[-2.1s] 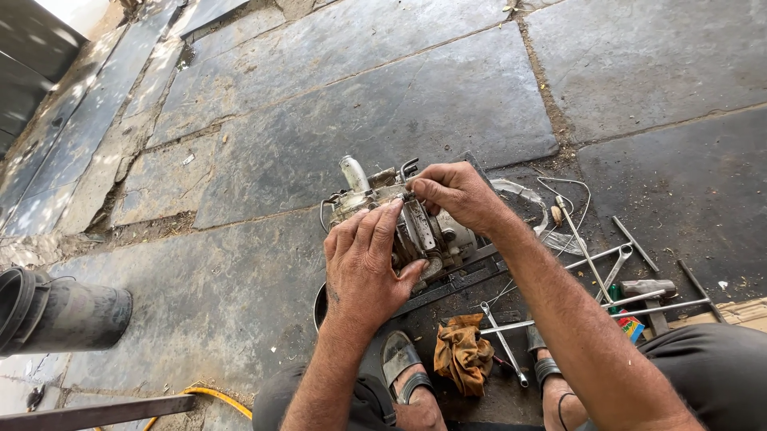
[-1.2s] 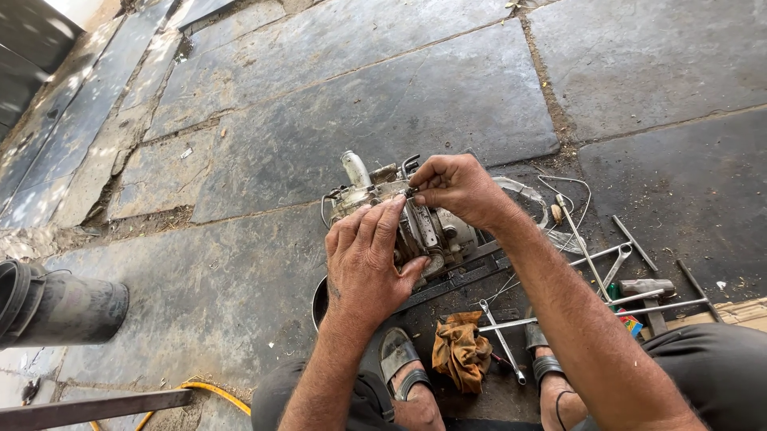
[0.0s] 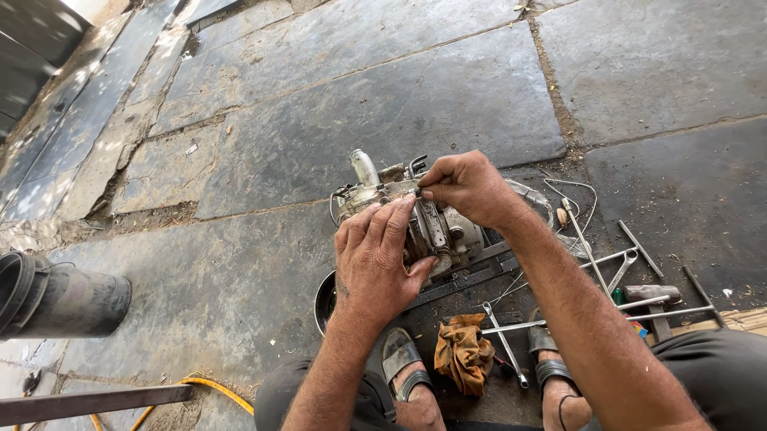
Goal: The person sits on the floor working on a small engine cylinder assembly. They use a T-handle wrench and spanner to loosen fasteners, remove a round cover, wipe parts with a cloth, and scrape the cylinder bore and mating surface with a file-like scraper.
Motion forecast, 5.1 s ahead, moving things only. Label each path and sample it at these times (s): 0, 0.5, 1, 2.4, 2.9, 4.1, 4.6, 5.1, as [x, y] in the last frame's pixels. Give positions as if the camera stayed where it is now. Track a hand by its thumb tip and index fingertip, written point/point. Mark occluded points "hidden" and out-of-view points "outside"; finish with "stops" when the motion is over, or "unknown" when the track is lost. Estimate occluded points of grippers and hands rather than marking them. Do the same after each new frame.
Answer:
small dark bolt: [419, 192] [420, 190] [441, 173] [501, 195] hidden hidden hidden hidden
right hand: [422, 193]/[422, 188] [426, 192]/[423, 189] [455, 177]/[450, 171] [503, 202]/[496, 189] [530, 142]/[530, 125] [442, 255]/[431, 196] [432, 254]/[439, 179] [423, 196]/[416, 195]

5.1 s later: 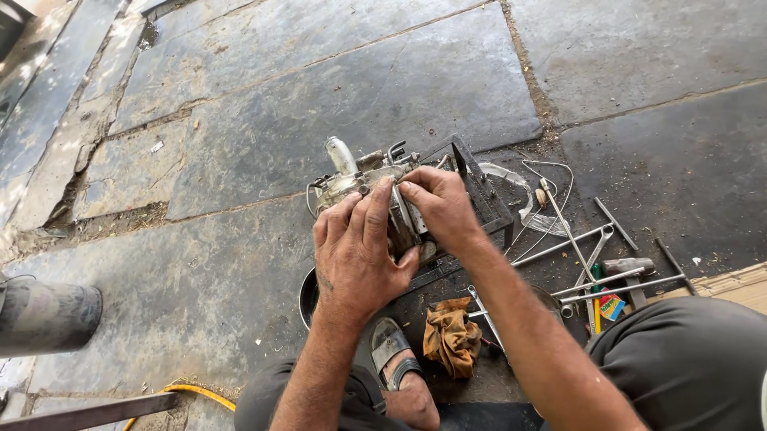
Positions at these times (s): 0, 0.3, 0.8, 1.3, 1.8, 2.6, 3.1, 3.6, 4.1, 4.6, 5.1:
round silver OHC cover: [411, 214] [405, 212] [404, 210] [400, 212] [418, 204] [472, 211] [456, 190] [425, 202] [426, 208] [422, 211] [426, 201]
left hand: [410, 251]/[384, 180] [411, 248]/[384, 185] [414, 252]/[388, 190] [417, 251]/[386, 188] [438, 262]/[385, 187] [431, 268]/[370, 197] [379, 255]/[314, 196] [352, 249]/[307, 206] [347, 247]/[305, 210] stops
right hand: [400, 188]/[392, 187] [406, 185]/[401, 188] [405, 179]/[405, 189] [400, 178]/[397, 191] [415, 176]/[405, 184] [486, 207]/[443, 198] [471, 169]/[455, 175] [426, 188]/[415, 183] [424, 196]/[414, 184] [420, 197]/[410, 185] [421, 199]/[411, 190]

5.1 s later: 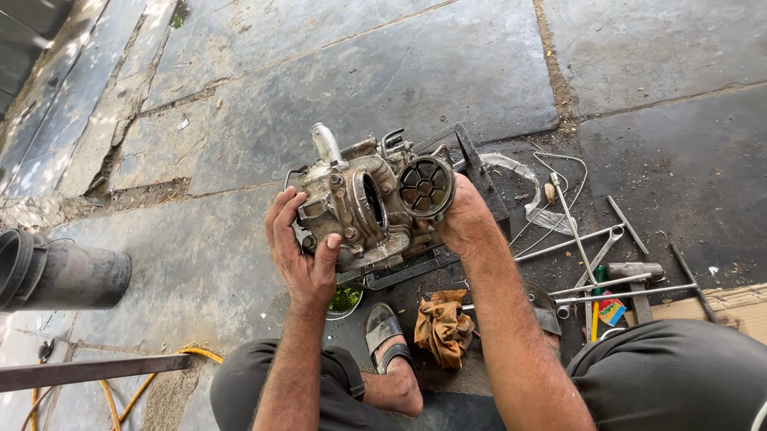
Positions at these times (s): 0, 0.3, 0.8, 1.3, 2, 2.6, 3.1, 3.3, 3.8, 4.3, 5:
round silver OHC cover: [425, 187] [413, 185] [411, 188] [434, 211] [397, 279] [311, 268] [323, 248] [310, 253] stops
left hand: [336, 233]/[303, 196] [339, 234]/[306, 198] [338, 233]/[306, 198] [379, 258]/[297, 216] [440, 308]/[363, 256] [336, 290]/[240, 244] [348, 265]/[252, 221] [332, 269]/[240, 223] stops
right hand: [419, 185]/[411, 176] [416, 177]/[410, 181] [419, 175]/[417, 176] [427, 183]/[421, 180] [410, 213]/[394, 205] [401, 212]/[377, 183] [400, 203]/[379, 174] [409, 211]/[388, 200] [403, 220]/[377, 207] [401, 227]/[377, 218] [405, 232]/[371, 204]

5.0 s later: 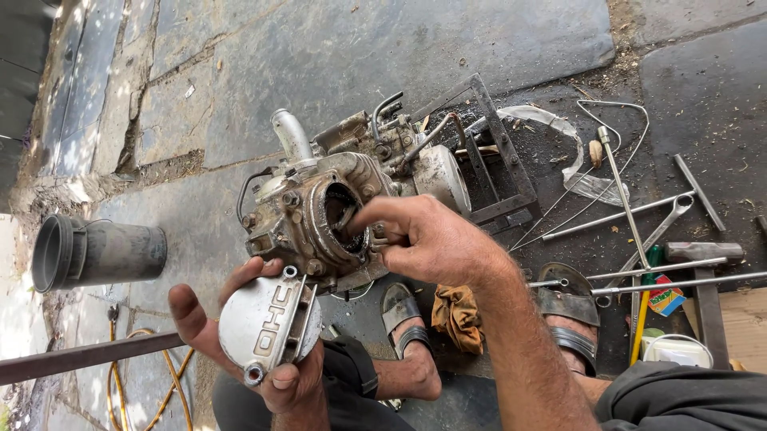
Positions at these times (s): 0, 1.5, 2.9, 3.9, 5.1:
round silver OHC cover: [271, 323] [268, 326] [266, 359] [200, 362] [228, 335]
stained orange cloth: [458, 316] [458, 316] [458, 316] [462, 274] [436, 248]
left hand: [294, 364]/[188, 293] [291, 367]/[183, 295] [281, 412]/[171, 303] [135, 414]/[166, 308] [166, 376]/[195, 292]
right hand: [398, 257]/[354, 223] [367, 231]/[341, 186] [488, 198]/[487, 197] [480, 254]/[477, 248] [453, 223]/[437, 214]

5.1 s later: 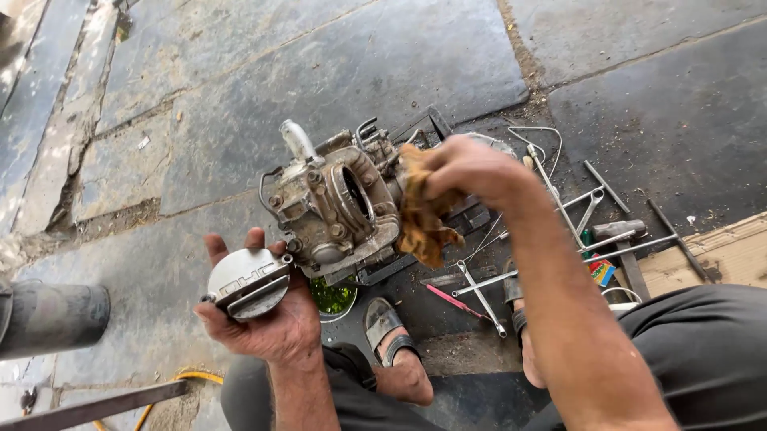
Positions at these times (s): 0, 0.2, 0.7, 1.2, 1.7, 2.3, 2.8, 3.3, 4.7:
round silver OHC cover: [249, 284] [234, 293] [251, 308] [421, 304] [450, 278] [480, 240] [535, 194] [498, 108] [442, 108]
stained orange cloth: [423, 210] [458, 236] [451, 241] [503, 224] [496, 224] stops
left hand: [198, 311]/[218, 248] [182, 318]/[211, 251] [187, 333]/[244, 265] [379, 279]/[443, 260] [424, 252]/[452, 244] [419, 248]/[432, 256] [491, 284]/[471, 273] [507, 326]/[490, 297] [503, 339]/[489, 306]
right hand: [433, 193]/[419, 190] [464, 223]/[459, 221] [461, 219]/[462, 215] [542, 208]/[554, 202] [467, 203]/[477, 201] [486, 247]/[475, 230] [537, 199]/[551, 184] [512, 100]/[507, 90] [439, 102]/[447, 99]

